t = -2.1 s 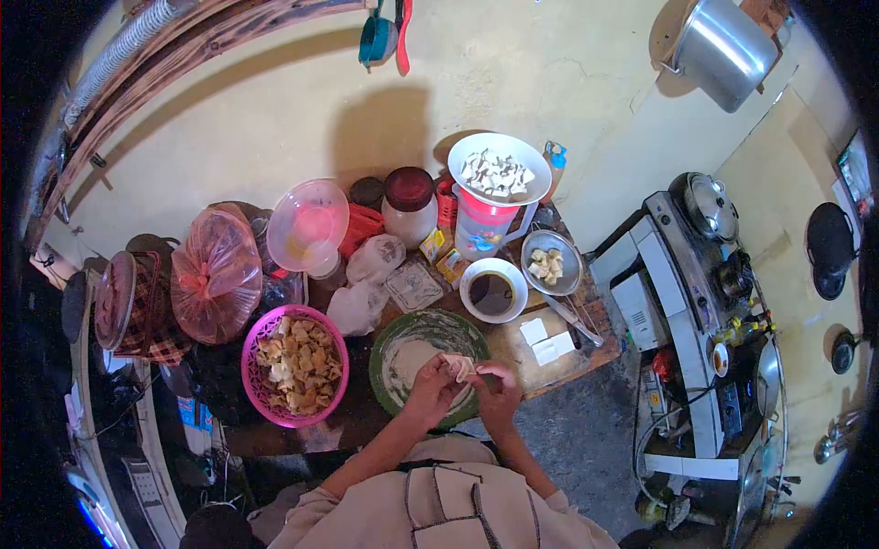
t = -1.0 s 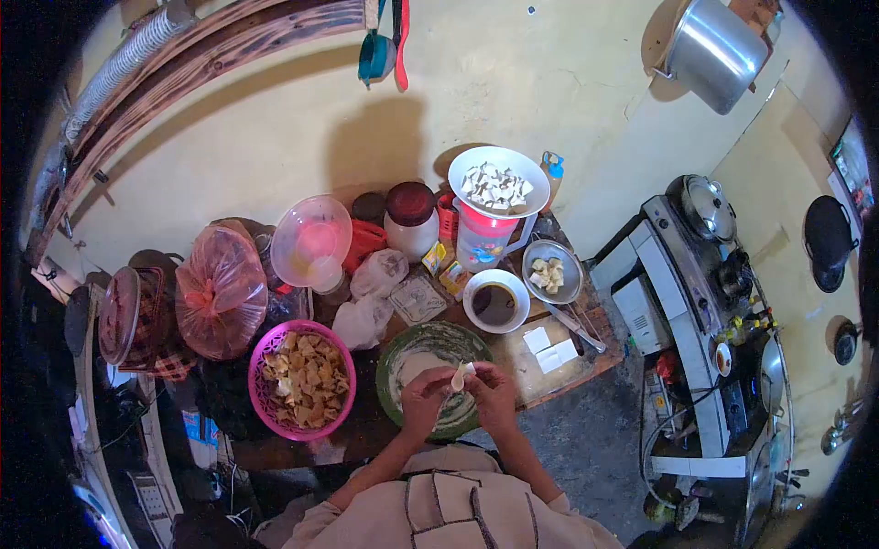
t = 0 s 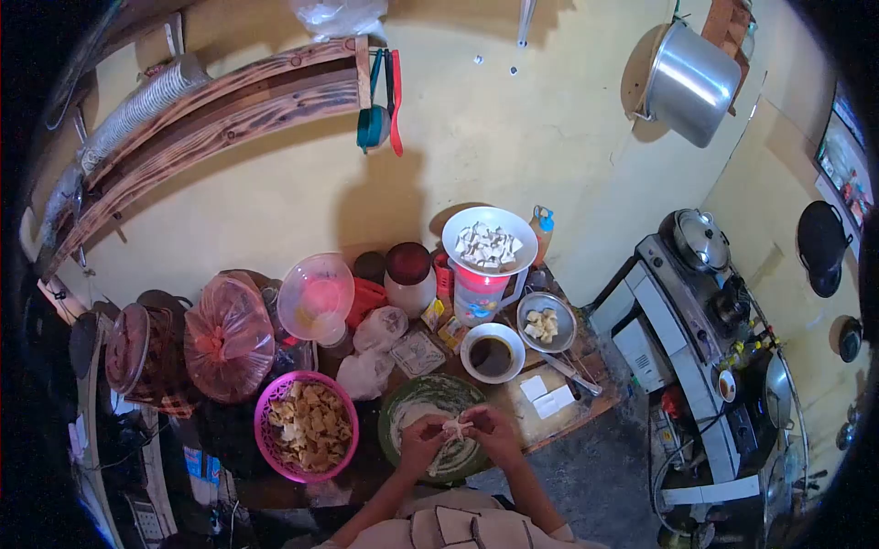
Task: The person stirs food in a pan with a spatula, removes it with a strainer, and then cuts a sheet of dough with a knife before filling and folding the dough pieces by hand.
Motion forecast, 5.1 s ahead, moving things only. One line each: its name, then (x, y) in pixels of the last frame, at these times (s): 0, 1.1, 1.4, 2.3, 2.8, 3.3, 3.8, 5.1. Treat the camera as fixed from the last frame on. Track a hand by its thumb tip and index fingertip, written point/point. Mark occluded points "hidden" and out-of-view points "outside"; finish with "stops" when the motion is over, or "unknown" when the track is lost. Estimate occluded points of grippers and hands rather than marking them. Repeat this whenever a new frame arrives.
folded dough dumpling: (456, 428) (457, 407) (453, 408) (528, 214) hidden hidden hidden hidden
flat square dough wrapper: (562, 397) (562, 397) (562, 397) (562, 397) (562, 397) hidden hidden (397, 455)
left hand: (452, 431)/(447, 424) (450, 410)/(449, 399) (447, 410)/(445, 404) (390, 441)/(395, 441) (407, 433)/(412, 433) (402, 443)/(406, 442) (401, 442)/(407, 441) (394, 454)/(396, 452)
right hand: (462, 432)/(466, 417) (463, 411)/(465, 404) (455, 417)/(460, 407) (532, 216)/(535, 208) (548, 410)/(550, 411) (529, 397)/(550, 377) (529, 396)/(550, 374) (426, 458)/(438, 459)

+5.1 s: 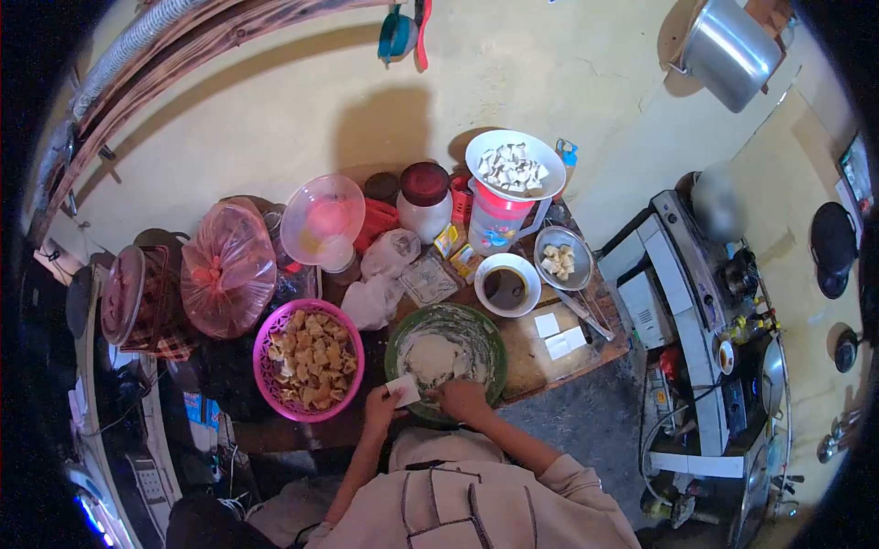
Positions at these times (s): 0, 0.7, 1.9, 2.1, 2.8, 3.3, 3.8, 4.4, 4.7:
flat square dough wrapper: (402, 391) (399, 389) (401, 388) (400, 388) (413, 393) (455, 369) stops
small metal spoon: (448, 380) (471, 349) (467, 372) (481, 363) (486, 373) (489, 364) stops
left hand: (401, 390)/(402, 388) (396, 388)/(400, 384) (398, 387)/(401, 381) (396, 387)/(400, 383) (412, 394)/(403, 388) (444, 375)/(455, 369) stops
right hand: (434, 395)/(446, 397) (480, 361)/(478, 353) (488, 378)/(483, 371) (494, 373)/(490, 365) (510, 371)/(505, 367) (515, 365)/(510, 361) (508, 370)/(503, 365) stops

